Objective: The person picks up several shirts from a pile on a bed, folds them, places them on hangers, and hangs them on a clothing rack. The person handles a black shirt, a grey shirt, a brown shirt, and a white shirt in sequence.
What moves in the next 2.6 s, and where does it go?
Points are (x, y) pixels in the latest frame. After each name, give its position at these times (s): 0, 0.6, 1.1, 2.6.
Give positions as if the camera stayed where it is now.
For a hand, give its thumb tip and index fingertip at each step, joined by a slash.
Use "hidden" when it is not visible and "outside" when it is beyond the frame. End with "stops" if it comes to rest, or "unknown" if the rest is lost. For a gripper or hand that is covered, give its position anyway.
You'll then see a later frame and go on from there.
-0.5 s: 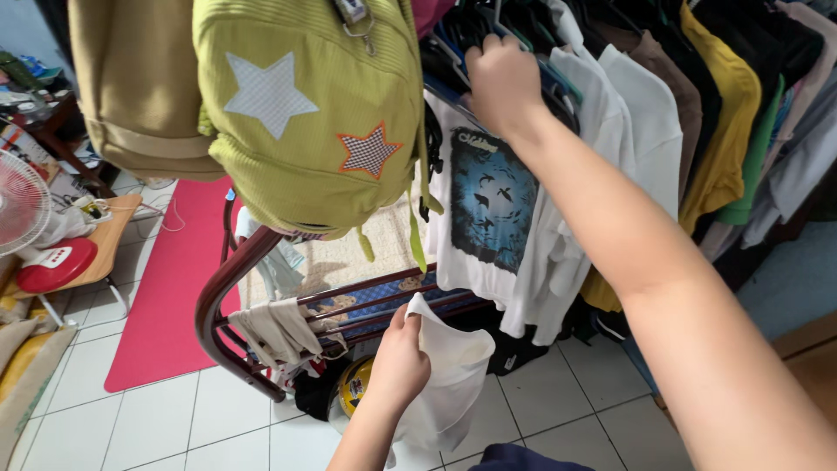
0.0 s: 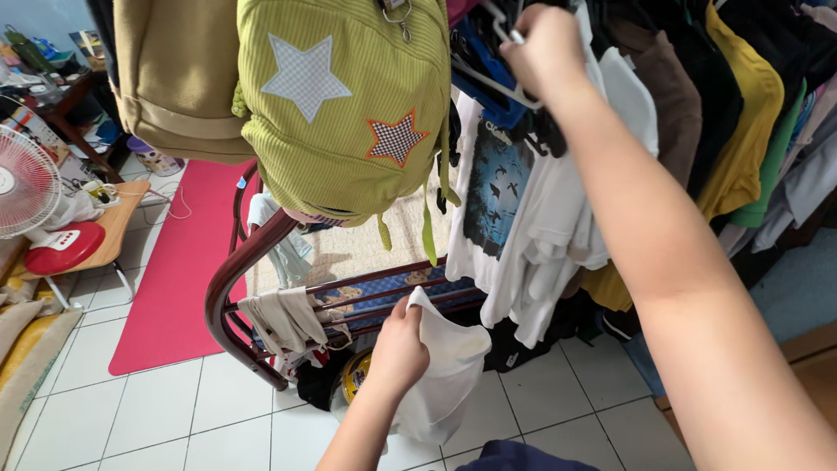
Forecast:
white shirt: (445, 369) (408, 333) (493, 333) (453, 353)
white plastic hanger: (497, 65) (558, 307) (516, 284) (428, 274)
left hand: (411, 340)/(418, 303) (394, 278)/(408, 255) (497, 282)/(492, 270) (401, 284)/(391, 286)
right hand: (506, 50)/(515, 40) (643, 351)/(644, 342) (594, 313)/(601, 306) (575, 299)/(551, 284)

